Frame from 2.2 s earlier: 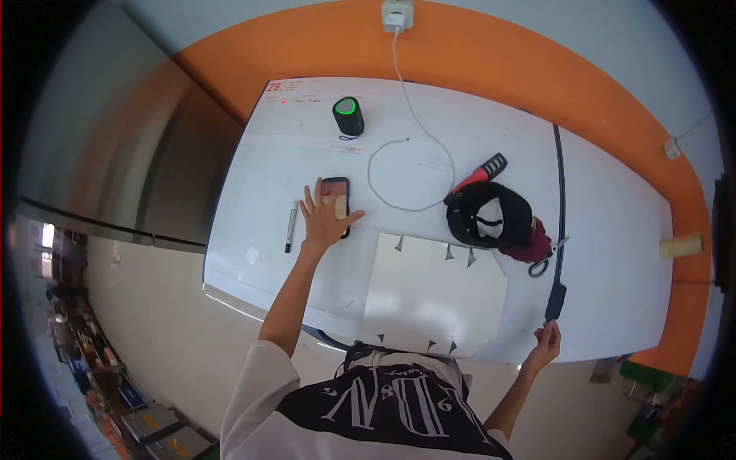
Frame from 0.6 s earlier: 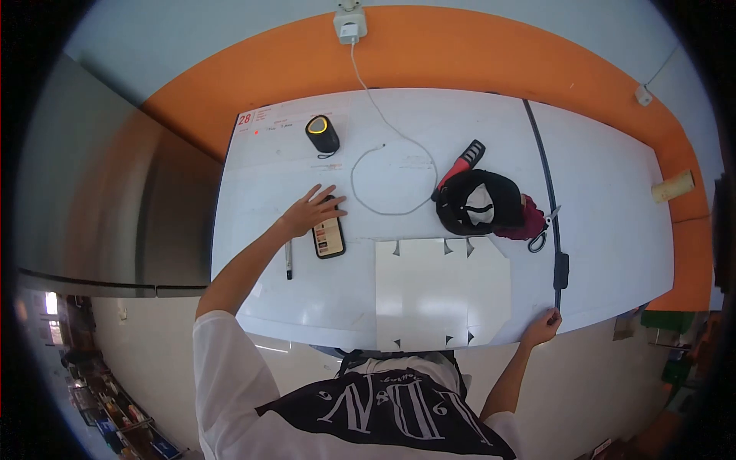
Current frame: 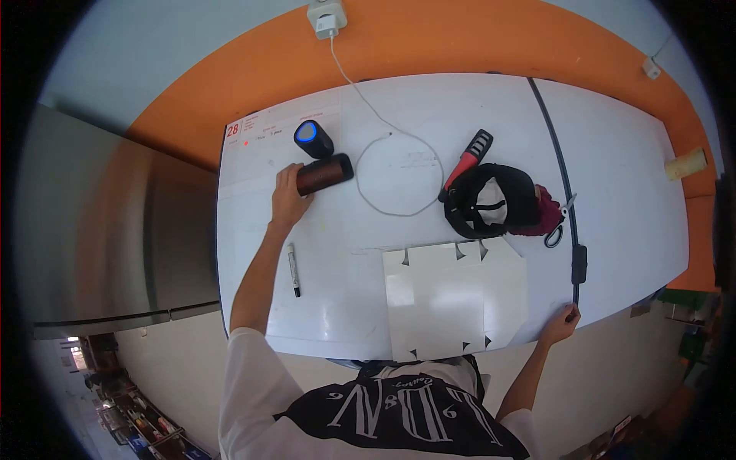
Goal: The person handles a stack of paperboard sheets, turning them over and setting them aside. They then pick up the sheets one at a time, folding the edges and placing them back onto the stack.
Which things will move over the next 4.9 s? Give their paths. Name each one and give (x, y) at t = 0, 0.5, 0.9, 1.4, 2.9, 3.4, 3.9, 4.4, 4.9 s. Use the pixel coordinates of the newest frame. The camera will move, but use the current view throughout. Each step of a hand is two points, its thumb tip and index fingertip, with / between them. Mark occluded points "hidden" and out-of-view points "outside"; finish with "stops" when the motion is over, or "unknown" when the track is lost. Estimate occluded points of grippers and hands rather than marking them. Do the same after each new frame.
black smartphone: (324, 174) (319, 164) (320, 161) (317, 162) stops
stack of paperboard sheets: (453, 298) (453, 298) (453, 298) (453, 298) (456, 293) (459, 297) (460, 308) (472, 298) (468, 314)
left hand: (311, 192)/(305, 163) (310, 180)/(298, 153) (308, 177)/(294, 152) (302, 182)/(286, 154) (409, 321)/(375, 317) (421, 327)/(385, 331) (441, 359)/(420, 346) (431, 357)/(414, 351) (431, 357)/(404, 335)
right hand: (572, 302)/(572, 301) (573, 302)/(573, 301) (573, 301)/(572, 301) (572, 301)/(572, 301) (547, 277)/(548, 260) (520, 298)/(525, 277) (524, 293)/(516, 281) (553, 282)/(555, 251) (531, 312)/(551, 271)

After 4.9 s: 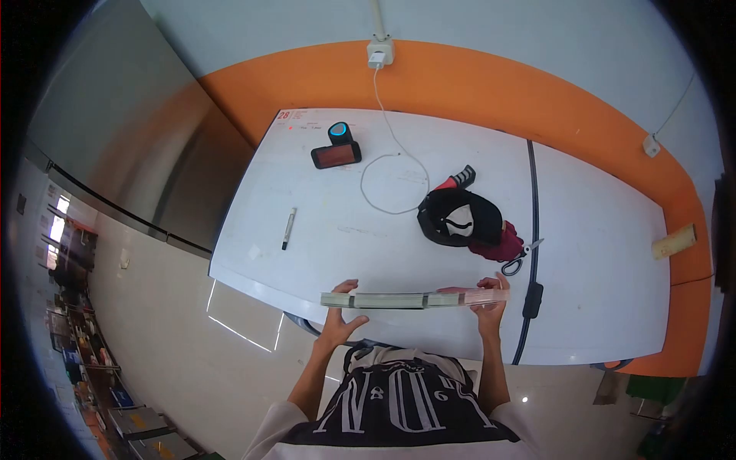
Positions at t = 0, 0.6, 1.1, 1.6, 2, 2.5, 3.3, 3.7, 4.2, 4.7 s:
stack of paperboard sheets: (414, 300) (402, 289) (401, 298) (394, 302) (388, 290) (395, 291) (396, 289) (403, 287) (448, 282) (453, 277)
black cap: (460, 219) (460, 219) (460, 219) (460, 219) (460, 219) (460, 219) (589, 245) (596, 267) stops
maroon cloth: (504, 245) (504, 245) (504, 245) (504, 245) (504, 245) (504, 245) (504, 245) (497, 241) (558, 235) (574, 237)
scissors: (519, 259) (519, 259) (519, 259) (519, 259) (519, 259) (519, 259) (519, 259) (531, 242) (570, 220) (587, 221)
left hand: (369, 316)/(353, 284) (356, 281)/(343, 270) (344, 289)/(333, 263) (333, 300)/(340, 263) (341, 289)/(343, 250) (359, 230)/(363, 235) (356, 246)/(341, 234) (344, 237)/(337, 233) (416, 223)/(405, 217) (448, 194)/(439, 168)
right hand: (466, 302)/(492, 275) (450, 304)/(471, 288) (449, 325)/(490, 284) (438, 305)/(441, 291) (440, 292)/(448, 280) (427, 250)/(435, 230) (603, 248)/(610, 252) (496, 246)/(517, 230) (560, 237)/(560, 222) (554, 244)/(566, 234)

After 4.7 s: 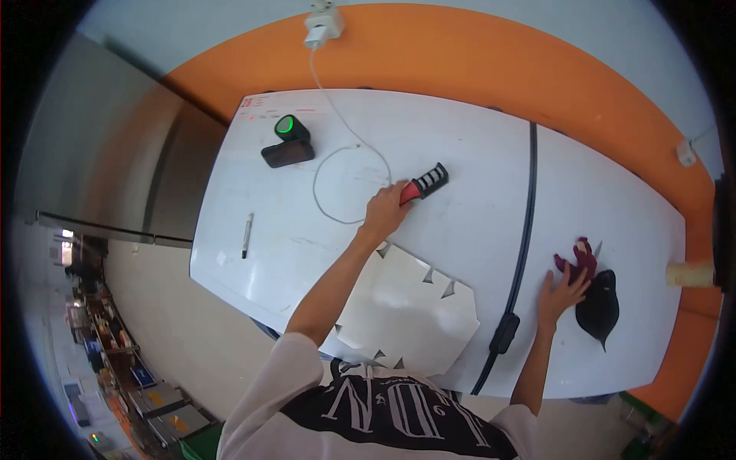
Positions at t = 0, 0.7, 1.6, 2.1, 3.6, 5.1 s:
stack of paperboard sheets: (407, 310) (389, 310) (371, 331) (376, 329) (378, 336) outside
red and black knife sharpener: (416, 187) (269, 234) stops
left hand: (412, 204)/(401, 170) (269, 246)/(260, 234) (344, 316)/(331, 288) (340, 322)/(328, 296) (338, 323)/(326, 306) (328, 309)/(321, 294)
right hand: (550, 269)/(567, 259) (456, 315)/(484, 298) (445, 343)/(464, 334) (452, 330)/(473, 314) (450, 329)/(475, 314) (461, 345)/(478, 339)

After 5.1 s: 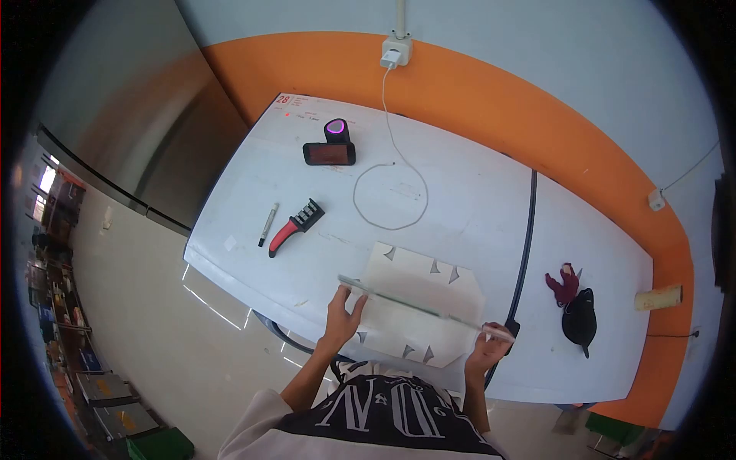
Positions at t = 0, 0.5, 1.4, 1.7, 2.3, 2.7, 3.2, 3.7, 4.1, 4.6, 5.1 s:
red and green printed paperboard sheets with white backs: (421, 310) (424, 310) (429, 300) (422, 307) (408, 310) (433, 355) (415, 334) (424, 316) (423, 305) (420, 313) (415, 313)
left hand: (364, 296)/(358, 281) (365, 295)/(361, 286) (366, 308)/(367, 306) (369, 314)/(370, 310) (361, 304)/(362, 278) (409, 334)/(440, 315) (401, 308)/(410, 300) (421, 286)/(406, 278) (414, 261)/(416, 255) (406, 269)/(425, 259) (412, 288)/(431, 264)
right hand: (484, 330)/(499, 323) (469, 330)/(481, 322) (479, 338)/(482, 321) (464, 341)/(471, 325) (465, 375)/(460, 363) (510, 327)/(533, 278) (448, 316)/(453, 318) (456, 292)/(462, 300) (457, 276)/(459, 274) (455, 284)/(448, 266) (439, 297)/(443, 268)

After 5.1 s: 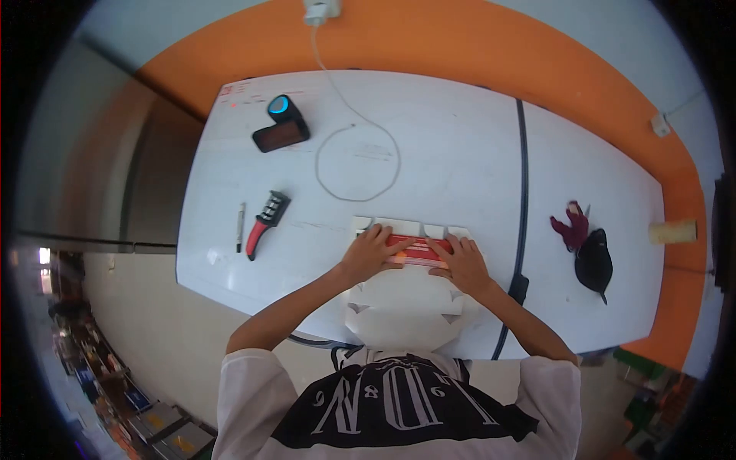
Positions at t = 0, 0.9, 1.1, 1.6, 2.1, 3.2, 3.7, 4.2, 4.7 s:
red and green printed paperboard sheets with white backs: (406, 293) (403, 303) (407, 330) (415, 334) (438, 351) (417, 319) (417, 310) (412, 323) (414, 290)
left hand: (399, 265)/(414, 235) (387, 252)/(384, 237) (386, 301)/(374, 281) (367, 342)/(366, 314) (370, 356)/(372, 330) (347, 328)/(353, 305) (366, 305)/(360, 299) (339, 324)/(371, 297) (354, 296)/(388, 269)
right hand: (430, 269)/(429, 238) (446, 256)/(444, 242) (460, 301)/(469, 292) (470, 353)/(474, 324) (501, 370)/(510, 305) (472, 333)/(457, 301) (467, 308)/(466, 286) (480, 333)/(450, 309) (470, 297)/(444, 272)

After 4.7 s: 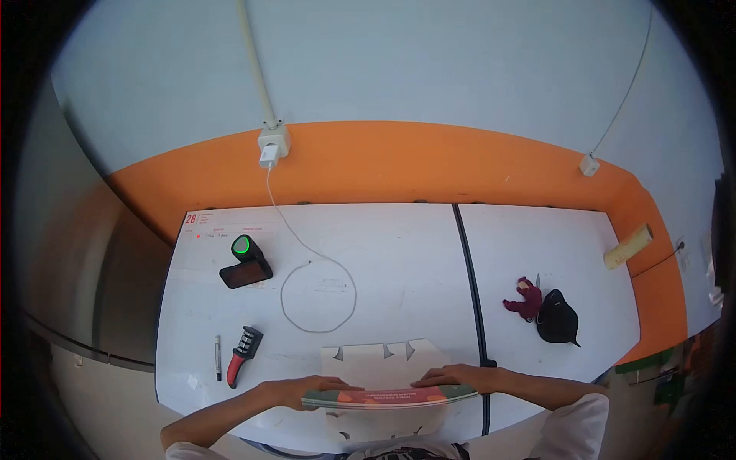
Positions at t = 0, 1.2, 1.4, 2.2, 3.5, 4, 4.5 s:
red and green printed paperboard sheets with white backs: (388, 401) (382, 412) (382, 410) (381, 408) (377, 418) (375, 417) (376, 403)
left hand: (338, 415)/(361, 388) (334, 400)/(368, 398) (335, 395)/(368, 395) (337, 395)/(368, 392) (312, 429)/(321, 396) (330, 433)/(347, 420) (335, 418)/(343, 409)
right hand: (439, 395)/(410, 381) (426, 386)/(402, 380) (424, 386)/(403, 379) (424, 398)/(403, 381) (430, 401)/(419, 383) (426, 441)/(412, 424) (416, 427)/(412, 415)

